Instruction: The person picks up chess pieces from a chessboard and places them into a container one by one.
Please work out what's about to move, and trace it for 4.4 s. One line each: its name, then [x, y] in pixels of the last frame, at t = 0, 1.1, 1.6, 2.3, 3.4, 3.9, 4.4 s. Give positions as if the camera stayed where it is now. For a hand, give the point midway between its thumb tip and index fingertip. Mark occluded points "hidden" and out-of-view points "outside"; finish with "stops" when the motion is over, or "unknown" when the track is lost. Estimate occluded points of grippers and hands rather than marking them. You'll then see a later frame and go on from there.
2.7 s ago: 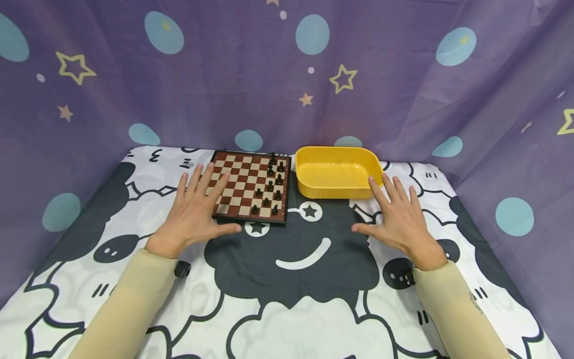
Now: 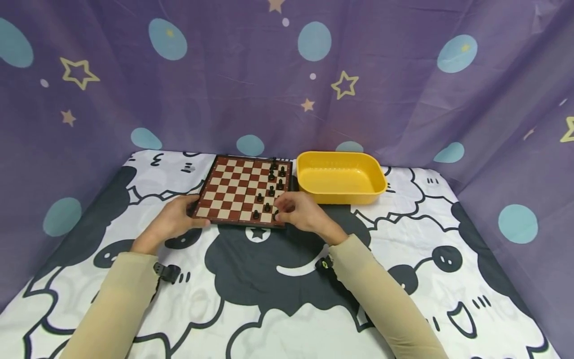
black chess rook: [275, 214] [275, 215] [275, 216] [275, 215] [304, 185] [311, 171] [311, 170]
right hand: [268, 211] [268, 213] [268, 214] [267, 214] [297, 184] [304, 169] [304, 169]

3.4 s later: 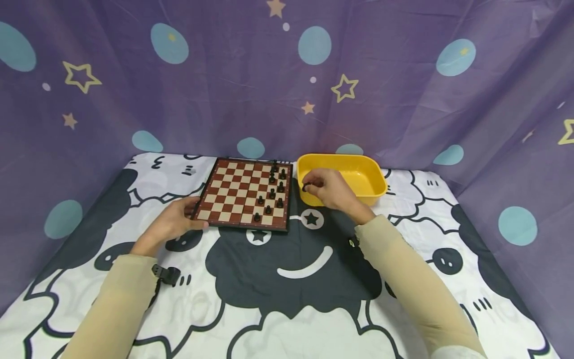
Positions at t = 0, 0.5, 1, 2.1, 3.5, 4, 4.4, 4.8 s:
black chess rook: [305, 187] [312, 173] [312, 172] [312, 179] stops
right hand: [298, 186] [305, 171] [304, 171] [306, 177] [308, 171] [305, 176] [287, 192] [270, 204]

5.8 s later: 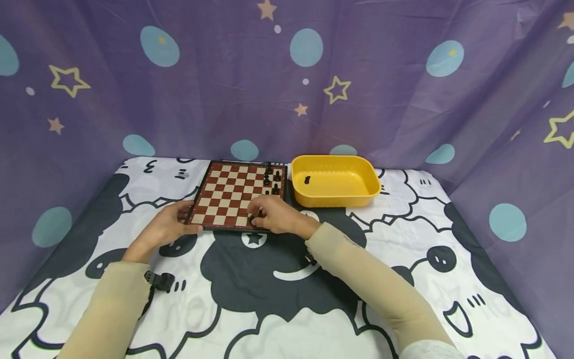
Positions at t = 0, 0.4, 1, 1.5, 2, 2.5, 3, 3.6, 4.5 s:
black chess pawn: [251, 219] [252, 219] [252, 220] [255, 215] [273, 210] [303, 194] [321, 178] [320, 173] [318, 179]
right hand: [243, 218] [242, 218] [242, 219] [245, 214] [265, 209] [295, 193] [313, 176] [312, 170] [311, 176]

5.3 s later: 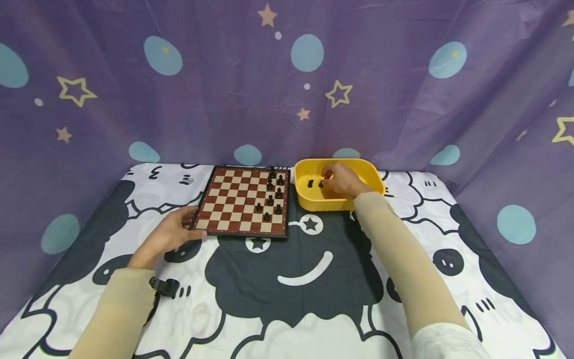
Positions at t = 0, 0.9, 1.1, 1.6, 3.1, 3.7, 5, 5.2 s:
right hand: [316, 179] [315, 177] [313, 178] [305, 186] [266, 212] [260, 215] stops

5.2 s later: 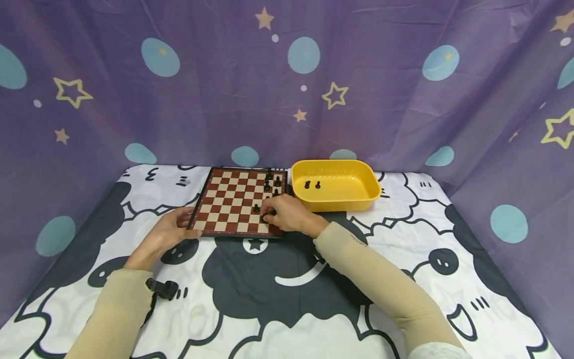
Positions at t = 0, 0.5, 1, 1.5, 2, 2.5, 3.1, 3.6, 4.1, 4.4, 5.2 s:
black chess pawn: [264, 217] [264, 216] [274, 213] [299, 203] [319, 184] [323, 179] [327, 184] stops
right hand: [255, 217] [256, 216] [265, 211] [292, 199] [311, 181] [316, 176] [319, 180] [320, 181] [319, 179] [317, 179] [313, 183]

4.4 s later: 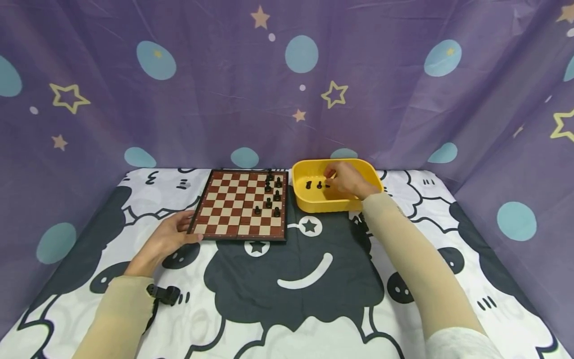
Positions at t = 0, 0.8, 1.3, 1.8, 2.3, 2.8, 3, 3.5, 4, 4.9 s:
right hand: [318, 180] [314, 184] [307, 188] [298, 194] [284, 203] [274, 209] [271, 210] stops

